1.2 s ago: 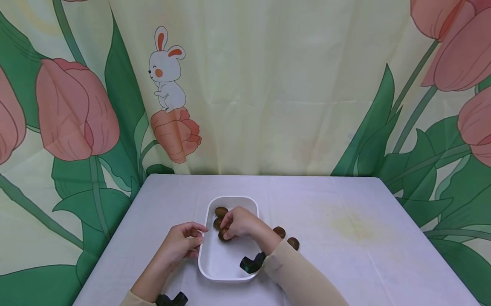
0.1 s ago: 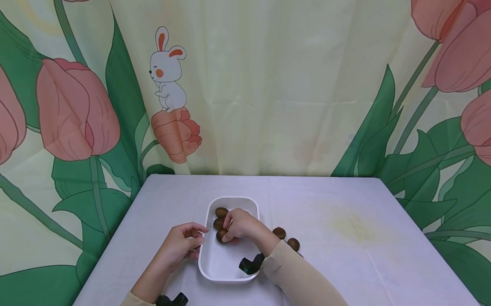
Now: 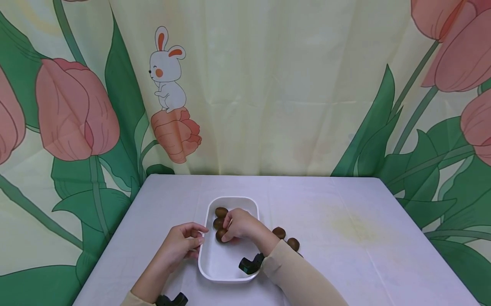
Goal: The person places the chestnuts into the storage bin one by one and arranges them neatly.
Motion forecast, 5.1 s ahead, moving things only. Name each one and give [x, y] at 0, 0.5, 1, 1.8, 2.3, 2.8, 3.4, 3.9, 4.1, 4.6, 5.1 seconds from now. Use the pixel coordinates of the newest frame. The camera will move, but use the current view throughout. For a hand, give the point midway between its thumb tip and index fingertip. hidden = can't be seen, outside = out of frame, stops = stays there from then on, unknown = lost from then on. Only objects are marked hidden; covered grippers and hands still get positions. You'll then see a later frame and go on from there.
right hand: [226, 237] [226, 235] [226, 232] [233, 221] [245, 217] [261, 214] [277, 215] [281, 223] [281, 226] [280, 231] [279, 232]

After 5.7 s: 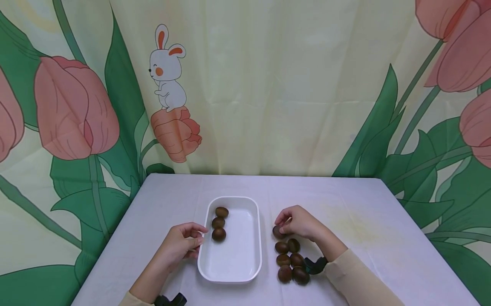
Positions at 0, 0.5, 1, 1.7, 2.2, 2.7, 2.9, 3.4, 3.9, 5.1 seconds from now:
brown chestnut: [279, 231] [280, 227] [276, 225] [264, 226] [250, 231] [235, 237] [232, 239] [227, 242] [225, 245] [219, 247]
right hand: [281, 231] [280, 227] [277, 224] [265, 225] [252, 230] [237, 237] [233, 239] [228, 241] [228, 245] [225, 245]

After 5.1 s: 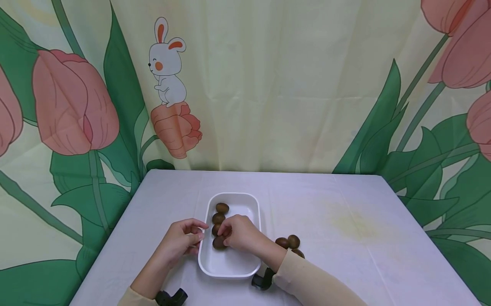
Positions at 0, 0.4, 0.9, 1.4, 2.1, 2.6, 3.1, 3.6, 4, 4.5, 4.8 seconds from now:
right hand: [225, 242] [225, 241] [226, 237] [228, 233] [245, 227] [264, 225] [282, 229] [294, 235] [296, 241] stops

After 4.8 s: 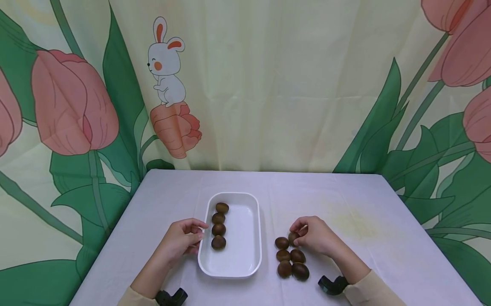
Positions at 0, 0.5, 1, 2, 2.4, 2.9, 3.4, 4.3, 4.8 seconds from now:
brown chestnut: [295, 238] [293, 232] [283, 229] [246, 237] [235, 246] [229, 251] [224, 257] [222, 262] [219, 260]
right hand: [296, 240] [295, 234] [285, 231] [247, 238] [235, 248] [229, 253] [224, 260] stops

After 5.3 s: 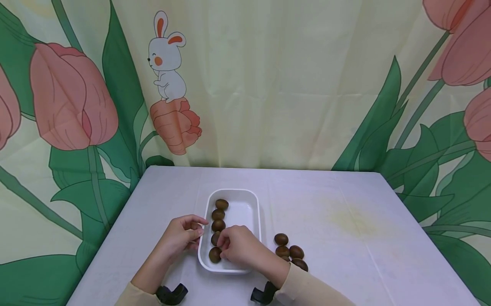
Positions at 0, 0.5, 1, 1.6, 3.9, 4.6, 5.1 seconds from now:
brown chestnut: [281, 239] [281, 239] [281, 239] hidden [279, 239] [279, 228] [274, 220]
right hand: [222, 254] [222, 252] [232, 239] [253, 227] [282, 239] [282, 229] [278, 220]

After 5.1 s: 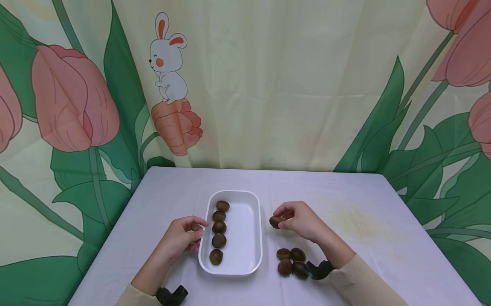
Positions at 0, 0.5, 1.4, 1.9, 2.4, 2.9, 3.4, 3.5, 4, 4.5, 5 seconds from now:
brown chestnut: [275, 222] [267, 213] [243, 204] [237, 206] stops
right hand: [279, 222] [270, 214] [246, 203] [240, 206] [239, 208] [239, 208] [239, 204] [238, 204] [240, 199] [242, 201] [247, 202]

